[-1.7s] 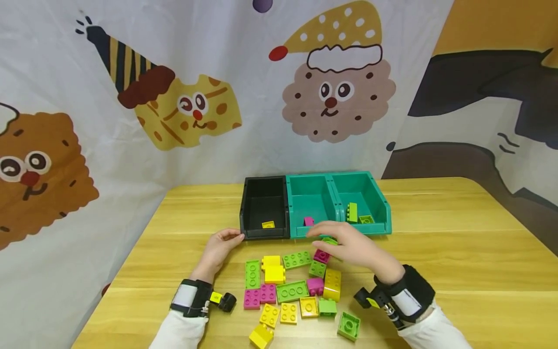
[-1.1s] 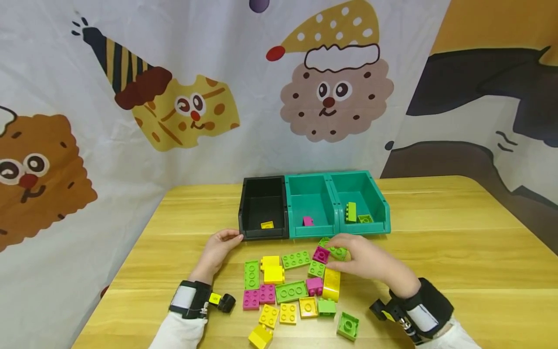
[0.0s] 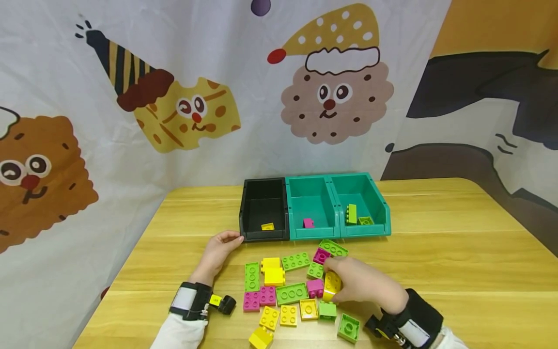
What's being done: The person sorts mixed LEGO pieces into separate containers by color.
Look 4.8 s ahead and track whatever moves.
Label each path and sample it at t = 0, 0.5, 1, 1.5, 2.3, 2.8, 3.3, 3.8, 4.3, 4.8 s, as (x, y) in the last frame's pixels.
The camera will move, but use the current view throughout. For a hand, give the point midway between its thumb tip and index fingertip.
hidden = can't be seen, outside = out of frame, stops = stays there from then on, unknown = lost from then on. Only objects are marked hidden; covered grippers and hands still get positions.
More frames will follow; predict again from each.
yellow rounded brick: (331, 285) (331, 287) (330, 289) (332, 286) (319, 254) (285, 214) (268, 204) (260, 213) (256, 219) (258, 221)
right hand: (330, 291) (331, 293) (332, 296) (332, 295) (318, 258) (284, 217) (267, 206) (261, 215) (259, 221) (258, 221)

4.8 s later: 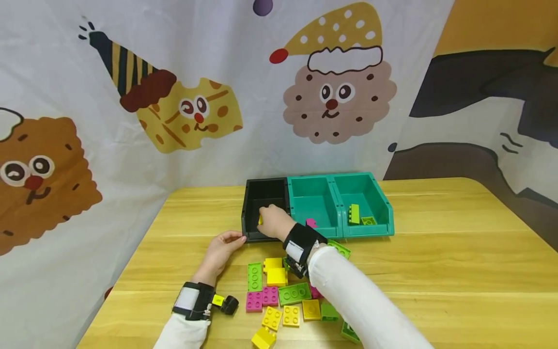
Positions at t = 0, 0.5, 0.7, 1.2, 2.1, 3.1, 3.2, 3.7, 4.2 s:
right hand: (261, 221) (253, 230) (252, 226) (279, 218) (330, 239) (341, 254) stops

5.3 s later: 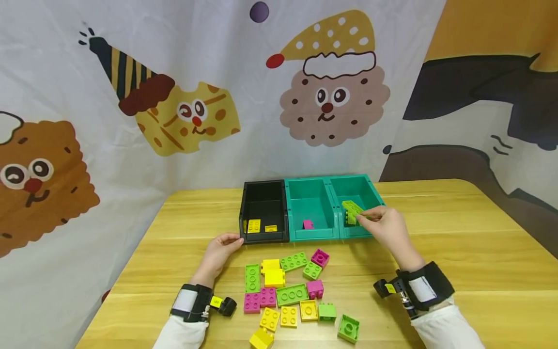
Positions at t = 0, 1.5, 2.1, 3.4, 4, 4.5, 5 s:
right hand: (363, 217) (347, 216) (352, 216) (333, 291) (336, 320) (340, 329) (342, 326)

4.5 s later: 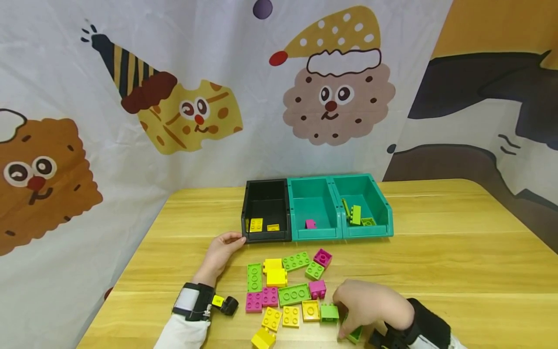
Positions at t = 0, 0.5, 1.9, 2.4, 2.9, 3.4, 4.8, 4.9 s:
green square brick: (352, 331) (351, 327) (353, 212) (363, 205) (361, 206) hidden (363, 209) (363, 209)
right hand: (342, 330) (345, 327) (357, 214) (369, 204) (366, 203) (364, 212) (336, 237) (335, 238)

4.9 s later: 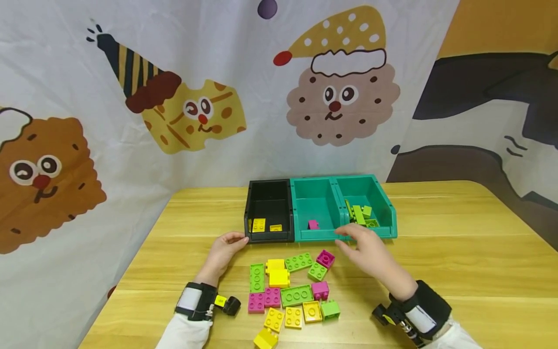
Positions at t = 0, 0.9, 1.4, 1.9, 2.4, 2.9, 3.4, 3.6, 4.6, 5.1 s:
magenta square brick: (325, 259) (325, 260) (329, 259) (330, 263) (331, 247) (325, 214) (316, 208) (312, 209) (308, 216) (310, 217)
right hand: (338, 239) (327, 265) (328, 264) (330, 267) (329, 251) (323, 215) (317, 209) (315, 211) (315, 214) (312, 210)

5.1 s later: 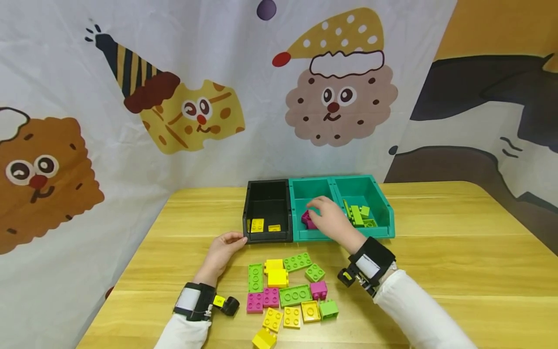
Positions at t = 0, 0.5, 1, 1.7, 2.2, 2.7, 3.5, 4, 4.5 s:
green four-stud brick: (315, 273) (315, 273) (315, 273) (313, 274) (313, 274) (314, 268) (316, 263) (322, 251) (342, 221)
right hand: (310, 210) (318, 227) (325, 238) (312, 265) (311, 269) (309, 269) (313, 267) (320, 252) (342, 222)

